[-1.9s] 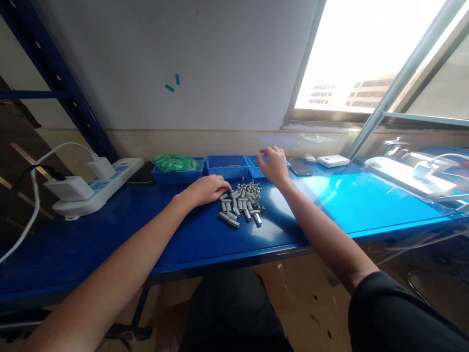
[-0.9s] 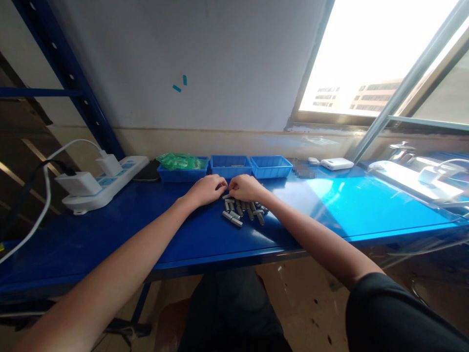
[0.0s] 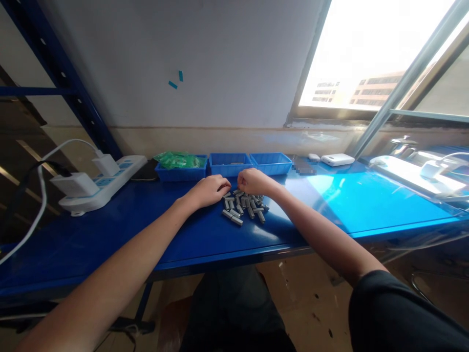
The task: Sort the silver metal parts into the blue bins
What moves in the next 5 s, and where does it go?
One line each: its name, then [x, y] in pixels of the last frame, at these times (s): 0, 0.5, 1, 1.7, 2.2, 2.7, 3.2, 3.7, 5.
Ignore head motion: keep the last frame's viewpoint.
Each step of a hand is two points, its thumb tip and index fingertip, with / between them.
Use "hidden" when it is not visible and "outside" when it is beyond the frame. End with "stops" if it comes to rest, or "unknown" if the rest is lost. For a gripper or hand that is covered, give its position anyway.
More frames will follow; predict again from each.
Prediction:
small silver screw: [240, 186] [264, 131] [313, 116] hidden hidden hidden hidden hidden hidden
left hand: [229, 188]/[230, 189] [233, 183]/[242, 178] [227, 187]/[231, 187] [236, 181]/[233, 172] [235, 183]/[233, 171] [233, 191]/[234, 190] stops
right hand: [241, 186]/[240, 187] [270, 135]/[259, 130] [318, 125]/[315, 107] [250, 161]/[248, 155] [232, 184]/[229, 184] [253, 167]/[254, 165] [246, 177]/[246, 178] [248, 176]/[241, 176] [247, 185]/[242, 185]

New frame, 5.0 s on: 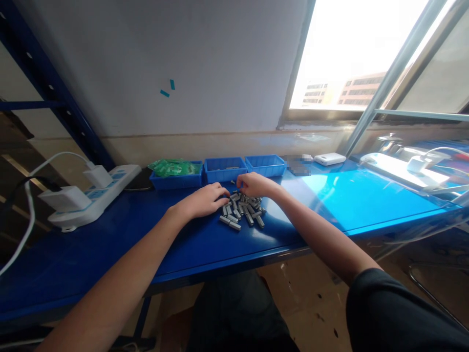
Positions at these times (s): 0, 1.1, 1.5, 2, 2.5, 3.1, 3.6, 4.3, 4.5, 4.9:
small silver screw: [239, 188] [254, 141] hidden hidden hidden hidden hidden hidden hidden hidden
silver metal cylinder: hidden hidden hidden hidden hidden hidden [227, 201] [229, 158] [240, 159] hidden
left hand: [229, 199]/[230, 198] [229, 200]/[230, 198] [229, 200]/[229, 197] [229, 200]/[230, 197] [229, 197]/[229, 193] [223, 194]/[220, 195] [222, 199]/[218, 198] [218, 171]/[218, 172] [225, 202]/[226, 199] [217, 195]/[216, 198]
right hand: [242, 190]/[237, 189] [257, 144]/[251, 144] [240, 192]/[236, 192] [258, 161]/[258, 159] [237, 192]/[228, 193] [247, 169]/[247, 165] [231, 174]/[229, 171] [229, 159]/[227, 157] [241, 158]/[242, 154] [225, 204]/[223, 202]

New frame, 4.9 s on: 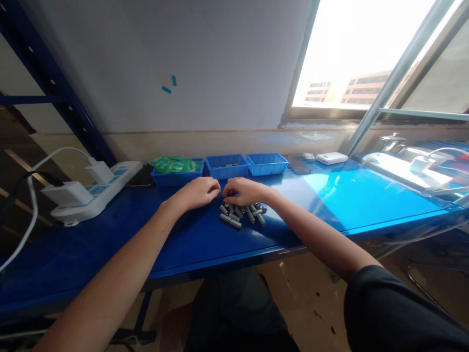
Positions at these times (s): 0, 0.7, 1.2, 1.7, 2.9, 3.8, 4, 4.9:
silver metal cylinder: [224, 199] [218, 186] [236, 167] hidden hidden hidden hidden hidden
small silver screw: hidden hidden hidden hidden hidden [234, 179] [267, 142] hidden
left hand: [218, 192]/[217, 195] [218, 193]/[220, 192] [220, 194]/[222, 192] [221, 195]/[222, 193] [227, 199]/[229, 199] stops
right hand: [226, 202]/[224, 199] [222, 195]/[221, 192] [233, 165]/[236, 165] [232, 169]/[227, 170] [238, 194]/[237, 195] [236, 179]/[233, 181] [263, 152]/[262, 146] [261, 159]/[264, 158]

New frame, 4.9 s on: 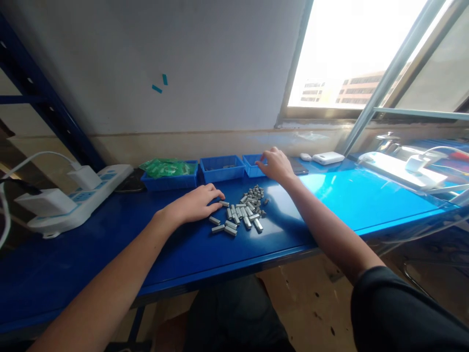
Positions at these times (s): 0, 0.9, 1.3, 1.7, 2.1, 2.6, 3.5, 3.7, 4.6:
small silver screw: hidden hidden hidden [234, 190] [268, 131] hidden hidden hidden hidden
right hand: [258, 160]/[261, 159] [242, 185]/[245, 183] [239, 187]/[239, 190] [235, 191]/[235, 190] [269, 135]/[267, 135] [248, 189]/[244, 193] [246, 170]/[250, 171] [237, 197]/[239, 193] [247, 194]/[243, 194]

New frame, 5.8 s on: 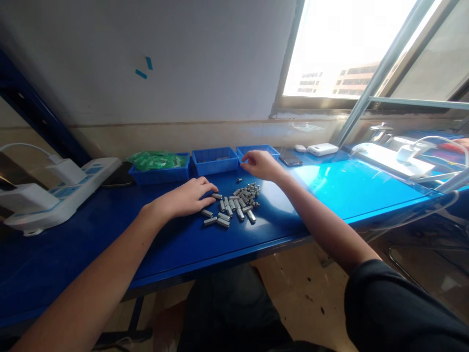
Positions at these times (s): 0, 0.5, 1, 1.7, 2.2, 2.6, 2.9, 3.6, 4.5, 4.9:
right hand: [243, 166]/[241, 164] [296, 109]/[288, 102] [258, 139]/[256, 151] [243, 173]/[248, 174] [244, 168]/[239, 169] [252, 160]/[250, 157] [243, 184]/[238, 183] [245, 186]/[241, 188] [249, 167]/[248, 165] [245, 165]/[241, 164]

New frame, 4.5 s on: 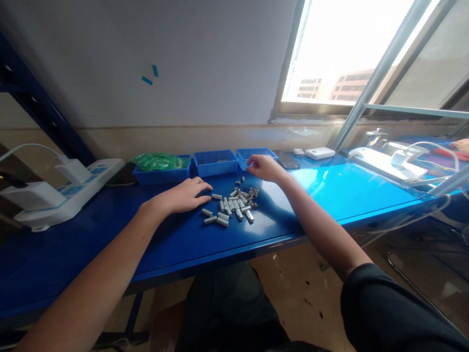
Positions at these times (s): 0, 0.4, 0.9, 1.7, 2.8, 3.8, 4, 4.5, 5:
small silver screw: hidden hidden hidden hidden hidden [257, 190] [253, 189] [254, 159] hidden
right hand: [249, 169]/[249, 166] [245, 167]/[241, 166] [248, 166]/[250, 164] [254, 165]/[251, 161] [253, 177]/[252, 171] [259, 186]/[258, 187] [257, 186]/[253, 189] [256, 163]/[257, 163] [244, 190]/[241, 191]

